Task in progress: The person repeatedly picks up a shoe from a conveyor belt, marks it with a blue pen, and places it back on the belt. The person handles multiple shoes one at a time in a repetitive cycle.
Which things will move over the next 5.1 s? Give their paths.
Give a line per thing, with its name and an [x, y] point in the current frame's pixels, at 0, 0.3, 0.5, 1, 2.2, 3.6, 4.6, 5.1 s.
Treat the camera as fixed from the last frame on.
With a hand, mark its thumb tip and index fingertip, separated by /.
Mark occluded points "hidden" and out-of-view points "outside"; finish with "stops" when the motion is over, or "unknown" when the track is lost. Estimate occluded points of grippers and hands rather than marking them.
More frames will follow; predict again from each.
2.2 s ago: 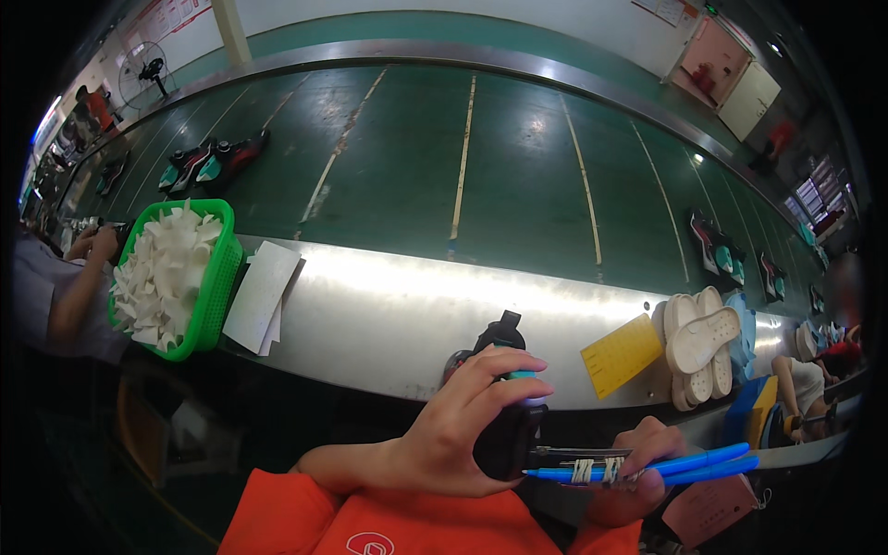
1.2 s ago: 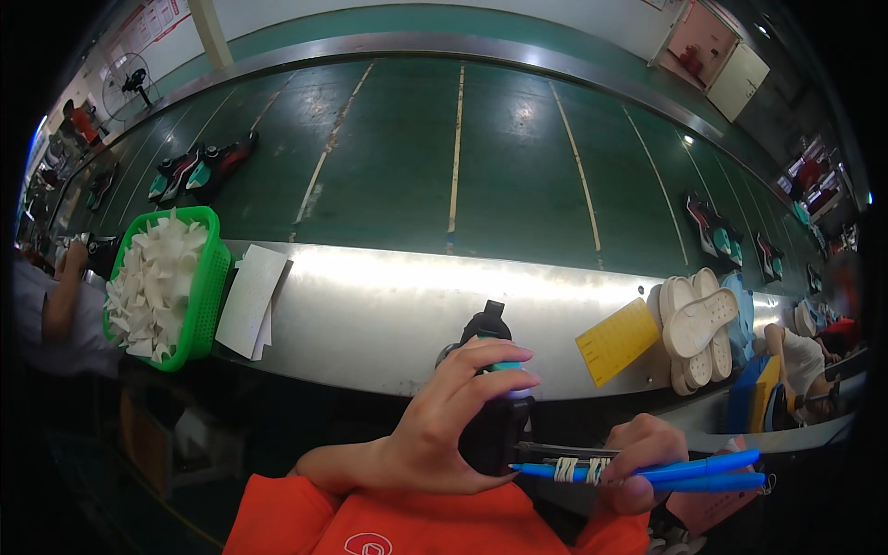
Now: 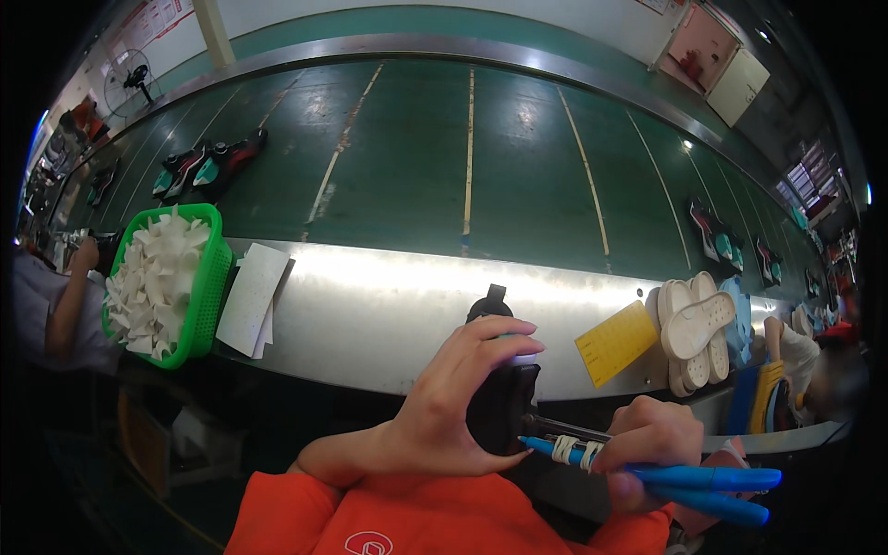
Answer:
black and red shoe on a teal last: [499, 375] [500, 371] [487, 366] [465, 325] [448, 184] [464, 183] stops
black and red shoe on a teal last: [230, 162] [230, 162] [230, 162] [230, 162] [230, 162] [230, 162] [259, 160] [296, 163]
bundle of blue marking pens: [645, 470] [660, 450] [668, 389] [584, 367] [579, 349] [591, 352] [594, 353] [586, 349]
left hand: [529, 437]/[539, 348] [527, 430]/[543, 350] [510, 431]/[534, 388] [486, 437]/[493, 413] [429, 203]/[423, 208] [535, 368]/[543, 365] [264, 188]/[225, 196] [314, 186]/[292, 169]
right hand: [591, 486]/[595, 456] [663, 463]/[644, 440] [681, 377]/[664, 373] [595, 351]/[588, 353] [587, 333]/[580, 335] [600, 337]/[593, 339] [606, 341]/[595, 339] [589, 334]/[587, 332]

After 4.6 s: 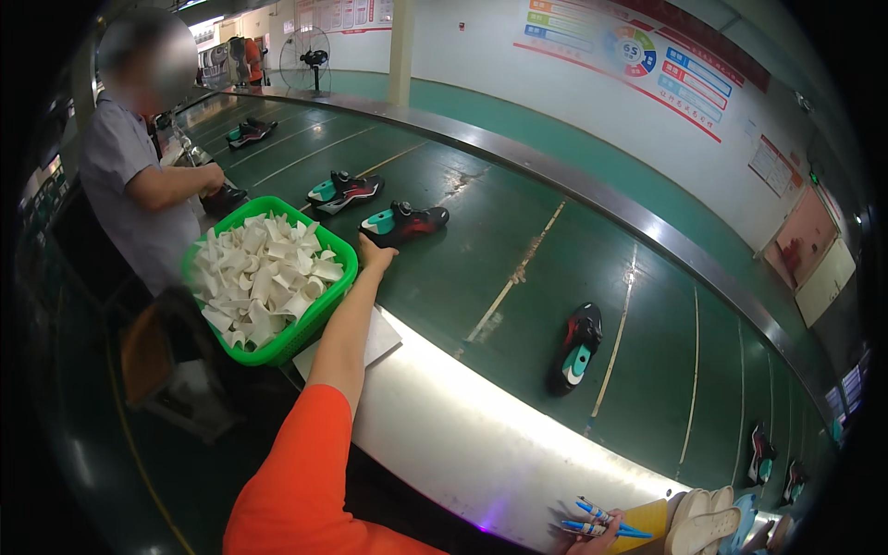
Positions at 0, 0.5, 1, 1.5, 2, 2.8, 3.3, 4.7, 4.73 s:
black and red shoe on a teal last: [404, 223] [446, 258] [499, 444] [491, 441] [518, 508] [527, 481] [525, 481] [510, 478] [512, 475]
bundle of blue marking pens: [604, 524] [599, 519] [592, 515] [587, 510] [612, 528] [580, 543] [575, 544] outside outside
left hand: [394, 249]/[356, 232] [446, 282]/[433, 254] [478, 492]/[469, 430] [535, 391]/[515, 375] [539, 512]/[558, 480] [547, 496]/[568, 465] [543, 498]/[568, 466] [548, 488]/[558, 456] [549, 482]/[557, 449]
right hand: [619, 518]/[610, 513] [608, 508]/[607, 506] [608, 508]/[600, 504] [608, 504]/[601, 501] [611, 521]/[623, 518] [568, 545]/[605, 550] [561, 550]/[601, 553] outside/[620, 552] outside/[614, 551]

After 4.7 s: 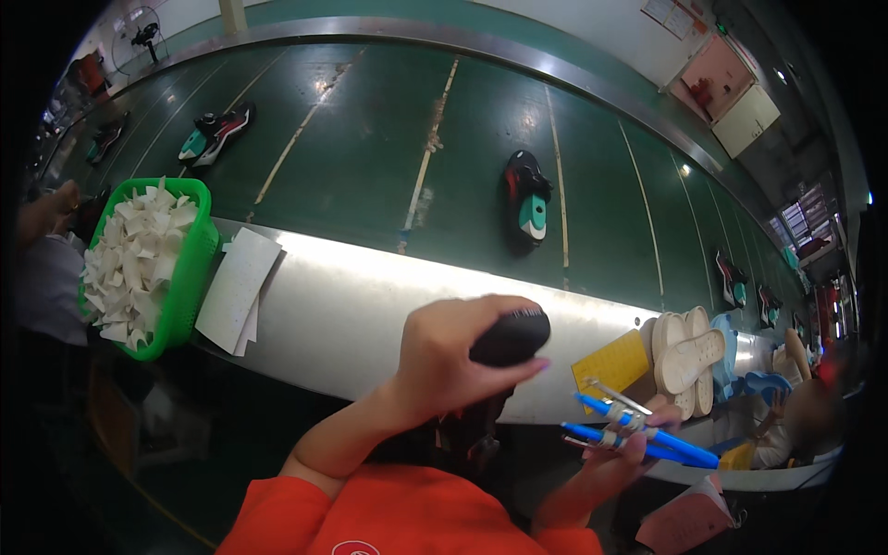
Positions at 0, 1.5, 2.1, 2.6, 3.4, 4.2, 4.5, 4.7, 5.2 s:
black and red shoe on a teal last: [487, 380] [477, 428] [461, 422] [452, 420] [449, 408] [441, 395] [437, 373] [445, 351] [467, 353]
bundle of blue marking pens: [635, 433] [617, 502] [601, 507] [590, 512] [584, 526] [633, 405] [577, 408] [579, 410] [571, 424]
left hand: [537, 356]/[530, 310] [479, 473]/[518, 415] [478, 471]/[507, 417] [471, 469]/[498, 416] [457, 453]/[490, 384] [455, 442]/[479, 402] [419, 451]/[441, 465] [421, 447]/[446, 433] outside
right hand: [644, 434]/[646, 417] [624, 514]/[607, 497] [602, 525]/[591, 500] [590, 530]/[582, 509] [528, 539]/[540, 508] [637, 390]/[626, 386] [583, 391]/[576, 393] [587, 393]/[580, 394] [587, 412]/[578, 408]

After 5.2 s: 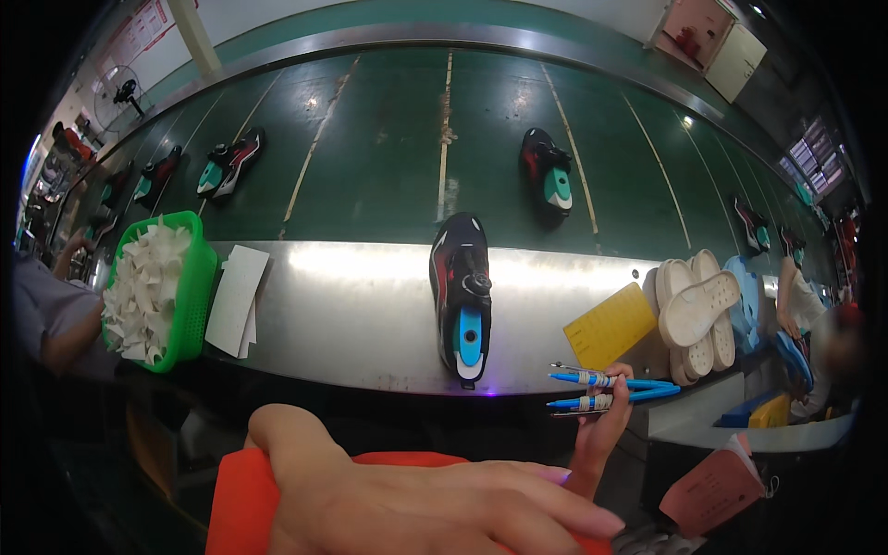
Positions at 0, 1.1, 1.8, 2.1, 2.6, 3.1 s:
black and red shoe on a teal last: [461, 294] [461, 294] [460, 296] [470, 315] [491, 374] [494, 389]
bundle of blue marking pens: [608, 391] [611, 392] [624, 422] [616, 442] [589, 431] [587, 436]
left hand: outside outside [482, 243]/[466, 234] [508, 277]/[490, 229] [527, 370]/[528, 319] [534, 388]/[536, 339]
right hand: [623, 376]/[613, 373] [603, 391]/[620, 374] [620, 418]/[626, 410] [583, 447]/[619, 436] [572, 458]/[606, 459] [574, 472]/[610, 466]

